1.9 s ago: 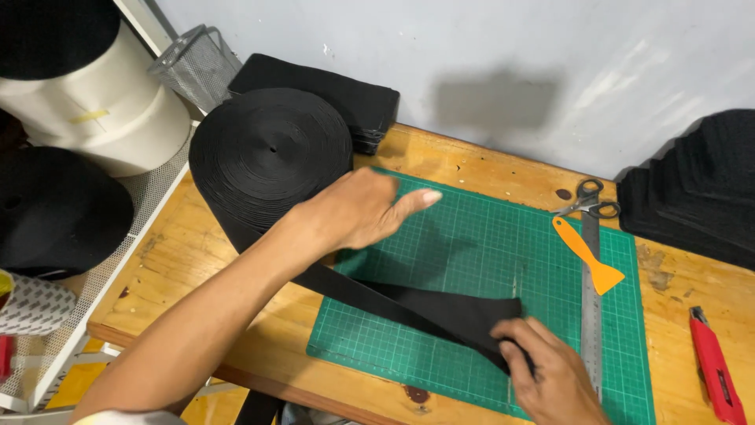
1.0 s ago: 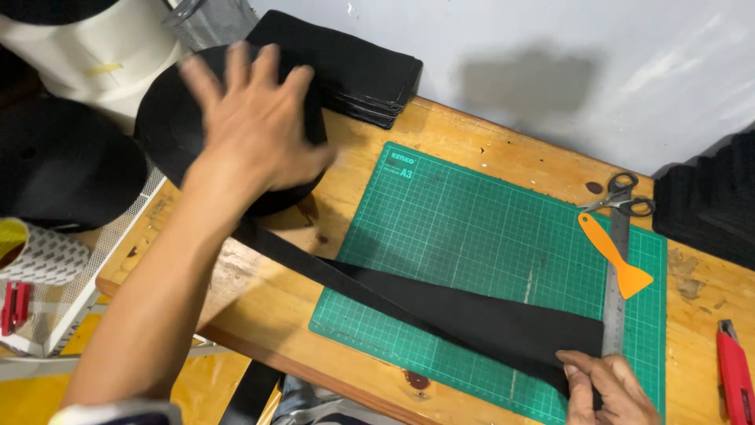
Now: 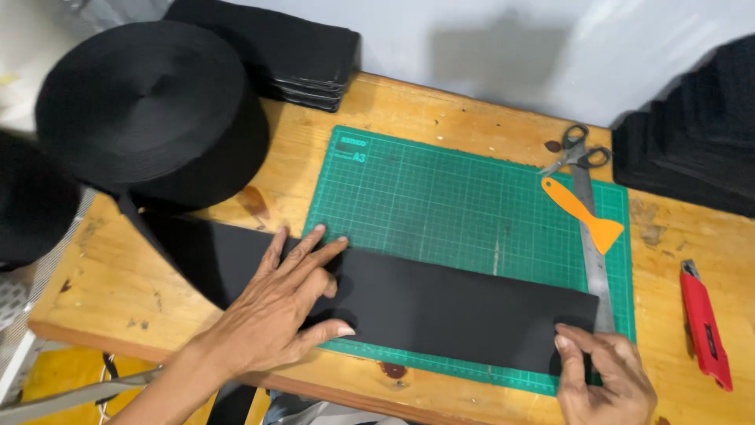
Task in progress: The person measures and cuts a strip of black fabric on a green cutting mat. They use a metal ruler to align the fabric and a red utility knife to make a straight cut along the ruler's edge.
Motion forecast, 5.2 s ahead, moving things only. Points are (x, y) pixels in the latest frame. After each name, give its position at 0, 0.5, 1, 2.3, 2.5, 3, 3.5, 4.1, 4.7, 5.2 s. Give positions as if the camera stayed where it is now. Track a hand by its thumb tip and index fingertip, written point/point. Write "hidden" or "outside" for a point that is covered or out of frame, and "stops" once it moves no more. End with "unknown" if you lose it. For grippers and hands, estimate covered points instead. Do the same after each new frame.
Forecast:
black fabric strip: (395, 301) (411, 298) (436, 282) (447, 280) (449, 279) (471, 276) (469, 281) (464, 284) (467, 283) (471, 283)
left hand: (351, 329)/(324, 302) (360, 317)/(375, 284) (402, 321)/(441, 262) (516, 341)/(550, 271) (574, 364)/(589, 314) (563, 344)/(598, 314) (551, 345)/(570, 287) (400, 316)/(437, 256) (404, 312)/(442, 253) (407, 312)/(440, 254)
right hand: (566, 331)/(563, 326) (575, 340)/(574, 330) (583, 317)/(585, 320) (602, 317)/(610, 317) (595, 320)/(613, 292) (621, 289)/(605, 270) (605, 275)/(607, 280) (602, 277)/(604, 280) (607, 277)/(608, 280) (608, 276)/(611, 280)

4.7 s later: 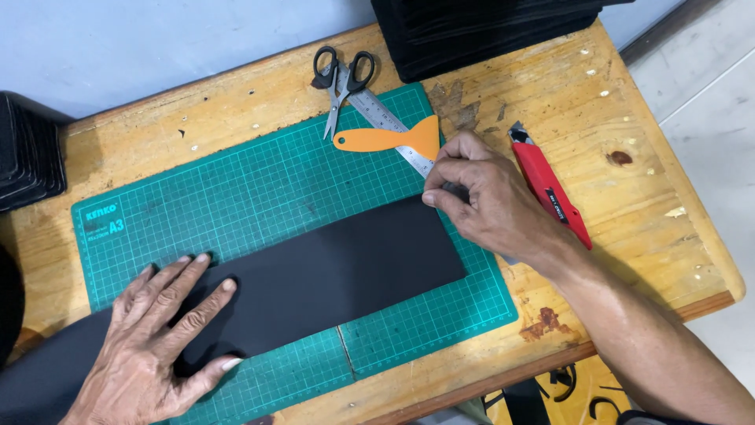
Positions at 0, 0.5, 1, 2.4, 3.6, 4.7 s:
left hand: (231, 361)/(229, 283) (233, 359)/(229, 284) (232, 359)/(228, 284) (353, 322)/(355, 240) (388, 300)/(402, 237) (387, 298)/(405, 236)
right hand: (426, 196)/(429, 199) (426, 196)/(431, 198) (426, 241)/(446, 225) (427, 241)/(449, 228) (431, 207)/(428, 184) (436, 256)/(424, 200)

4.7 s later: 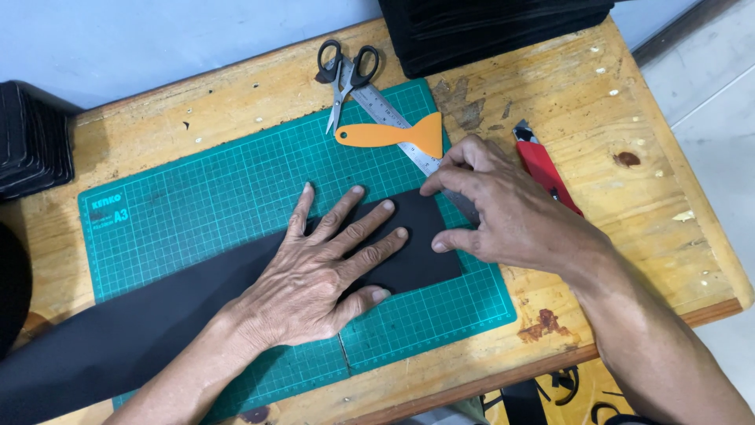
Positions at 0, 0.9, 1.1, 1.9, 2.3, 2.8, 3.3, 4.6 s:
right hand: (436, 253)/(426, 197) (443, 272)/(423, 193) stops

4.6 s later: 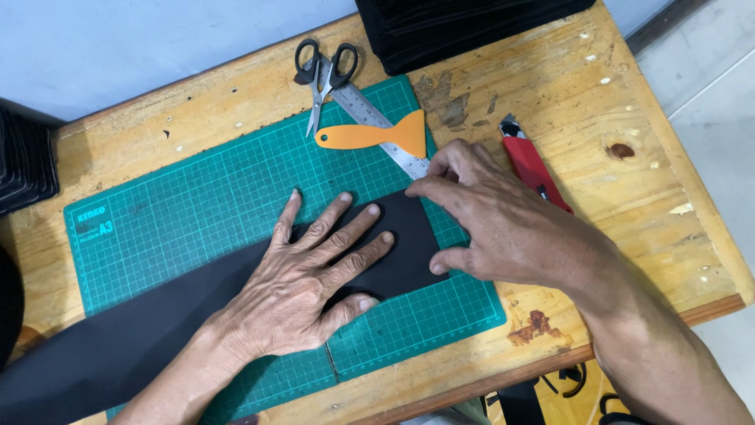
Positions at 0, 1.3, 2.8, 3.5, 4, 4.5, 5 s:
left hand: (372, 303)/(391, 240) (376, 300)/(403, 245) (327, 328)/(361, 279) (265, 342)/(279, 276) stops
right hand: (435, 275)/(411, 193) (432, 236)/(415, 186) (429, 281)/(406, 214) (433, 277)/(414, 212) (432, 278)/(413, 212) stops

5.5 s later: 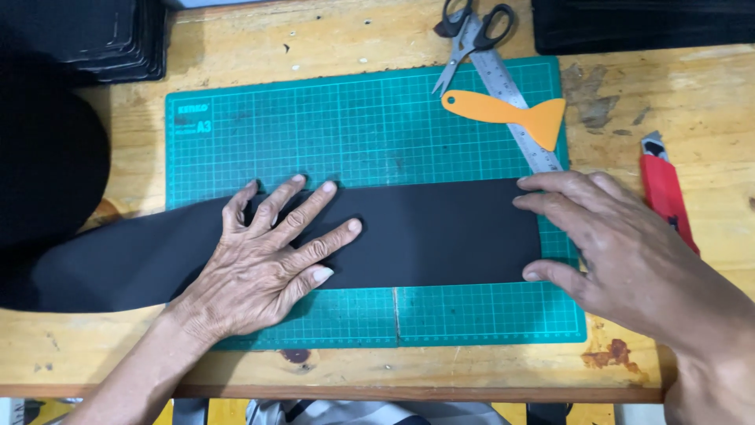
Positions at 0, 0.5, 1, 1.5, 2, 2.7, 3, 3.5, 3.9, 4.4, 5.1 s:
black fabric strip: (324, 240) (318, 242) (314, 243) (315, 242) (323, 236) (334, 235) (334, 232) (337, 233) (347, 236) stops
left hand: (328, 277)/(356, 226) (298, 281)/(325, 223) (289, 279)/(306, 218) (288, 282)/(311, 244) (293, 286)/(310, 238) (291, 289)/(308, 234) (293, 288)/(308, 233) (309, 274)/(314, 239) (528, 260)/(527, 214) (524, 269)/(531, 207) (523, 277)/(534, 206)
right hand: (524, 273)/(517, 203) (525, 275)/(518, 205) (529, 270)/(522, 201) (525, 274)/(516, 204) (523, 272)/(509, 200) (526, 274)/(517, 198) (525, 271)/(514, 202) (523, 255)/(511, 198) (524, 258)/(515, 209) (570, 196)/(571, 148) (524, 254)/(537, 170)

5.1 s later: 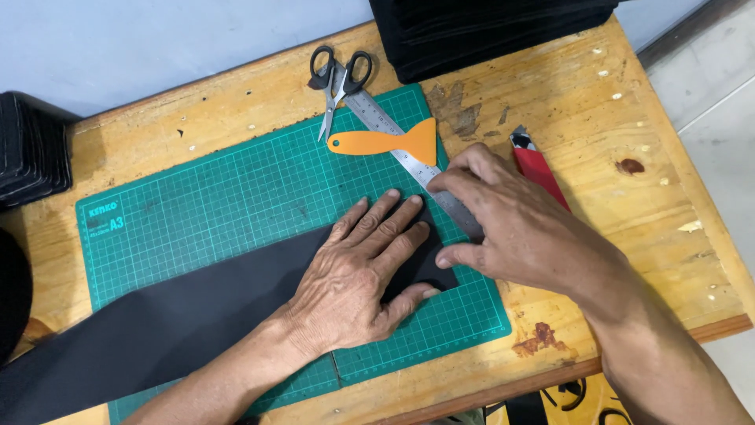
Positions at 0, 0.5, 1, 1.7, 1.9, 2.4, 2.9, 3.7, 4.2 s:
black fabric strip: (262, 297) (260, 298) (259, 298) (254, 303) (250, 303) (237, 308) (248, 305) stops
left hand: (434, 294)/(428, 226) (434, 296)/(428, 226) (433, 295)/(426, 230) (428, 294)/(422, 230) (425, 295)/(417, 240) (358, 295)/(342, 233) (213, 347)/(206, 289) (202, 365)/(197, 300) (195, 362)/(204, 302)
right hand: (440, 269)/(431, 190) (441, 271)/(430, 192) (434, 259)/(415, 216) (435, 285)/(413, 224) (436, 290)/(410, 223) (439, 285)/(425, 227) (445, 276)/(436, 217) (446, 276)/(438, 220) (444, 282)/(431, 226)

